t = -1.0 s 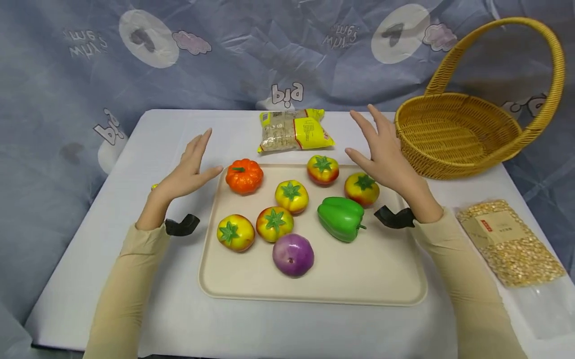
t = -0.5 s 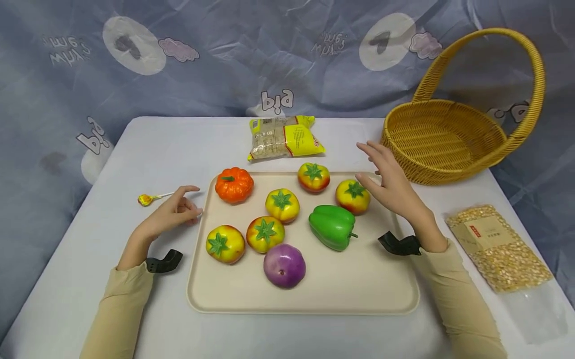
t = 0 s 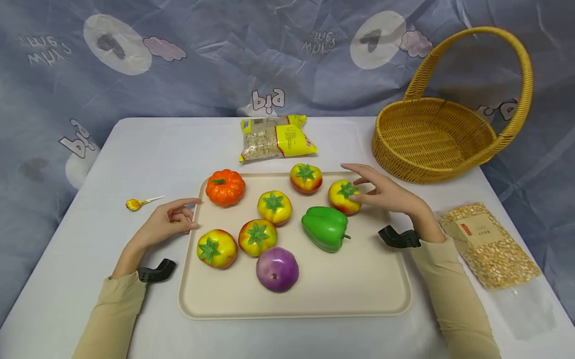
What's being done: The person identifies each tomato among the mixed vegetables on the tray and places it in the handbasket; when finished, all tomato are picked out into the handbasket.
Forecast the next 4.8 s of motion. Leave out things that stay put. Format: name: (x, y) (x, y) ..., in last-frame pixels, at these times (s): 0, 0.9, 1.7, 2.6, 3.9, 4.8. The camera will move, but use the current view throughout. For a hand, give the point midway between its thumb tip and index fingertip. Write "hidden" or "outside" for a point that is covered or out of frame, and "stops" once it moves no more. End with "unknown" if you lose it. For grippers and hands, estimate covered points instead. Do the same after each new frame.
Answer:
yellow-red tomato: (345, 197) (351, 185) (403, 113) (416, 149) (421, 143) (415, 144)
right hand: (354, 182) (353, 183) (410, 106) (423, 141) (436, 130) (409, 131)

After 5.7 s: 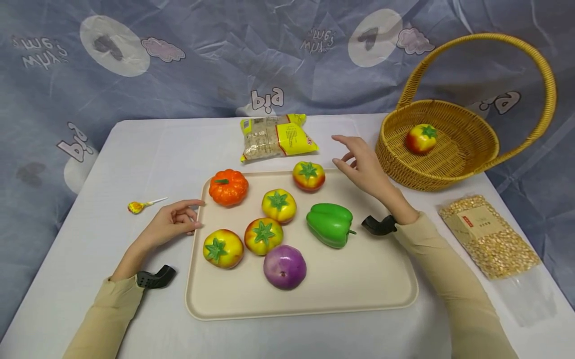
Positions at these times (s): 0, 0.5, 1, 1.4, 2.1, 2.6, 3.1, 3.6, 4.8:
yellow-red tomato: (308, 177) (308, 177) (306, 178) (309, 178) (345, 147) (383, 128) (406, 127) (409, 147) (425, 140)
right hand: (340, 148) (319, 164) (309, 178) (311, 178) (350, 146) (387, 124) (414, 121) (416, 139) (440, 135)

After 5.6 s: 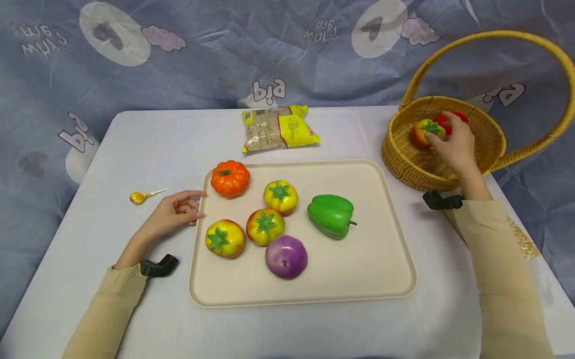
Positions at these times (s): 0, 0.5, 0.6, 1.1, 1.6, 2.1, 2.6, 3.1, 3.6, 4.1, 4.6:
yellow-red tomato: (280, 197) (280, 197) (280, 197) (280, 197) (280, 197) (280, 197) (279, 197) (278, 197) (278, 187) (296, 167) (323, 153)
right hand: (441, 120) (414, 122) (407, 122) (359, 131) (321, 152) (293, 178) (283, 195) (281, 199) (281, 189) (299, 169) (329, 153)

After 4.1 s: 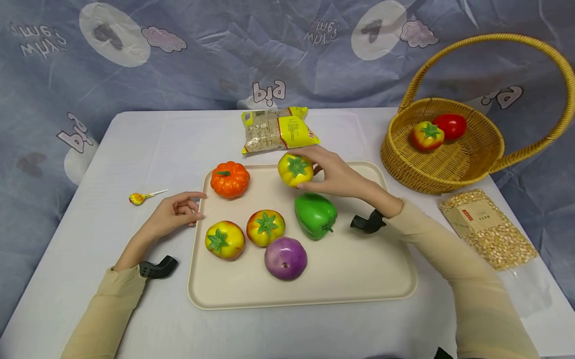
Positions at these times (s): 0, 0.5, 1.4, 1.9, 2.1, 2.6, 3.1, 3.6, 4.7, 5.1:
yellow-red tomato: (296, 169) (323, 155) (393, 137) (416, 139) (419, 142) (419, 146) (407, 137) stops
right hand: (299, 170) (329, 154) (400, 135) (424, 135) (428, 138) (427, 140) (413, 133) (413, 131) (401, 132) (375, 140)

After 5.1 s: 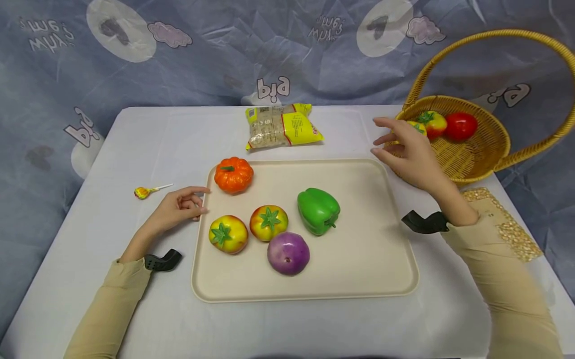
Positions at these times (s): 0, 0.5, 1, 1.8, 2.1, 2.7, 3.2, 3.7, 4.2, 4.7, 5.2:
yellow-red tomato: (269, 223) (269, 223) (269, 223) (267, 224) (267, 223) (271, 209) (299, 184) (352, 159) (401, 144) (438, 135) (450, 141)
right hand: (380, 136) (326, 159) (284, 196) (272, 223) (271, 224) (277, 210) (306, 185) (362, 160) (411, 144) (447, 133) (461, 134)

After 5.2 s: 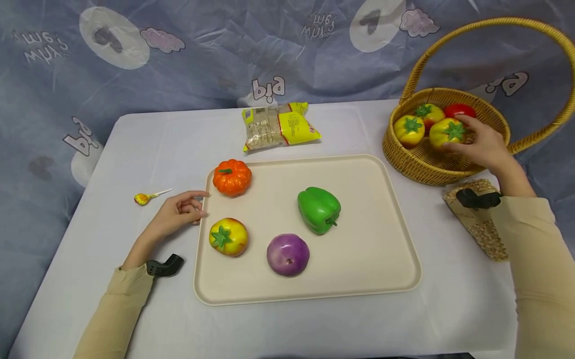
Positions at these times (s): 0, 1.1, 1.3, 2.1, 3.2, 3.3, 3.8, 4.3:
right hand: (458, 126) (465, 128) (467, 127) (449, 114) (322, 149) (308, 157) (259, 194) (239, 223)

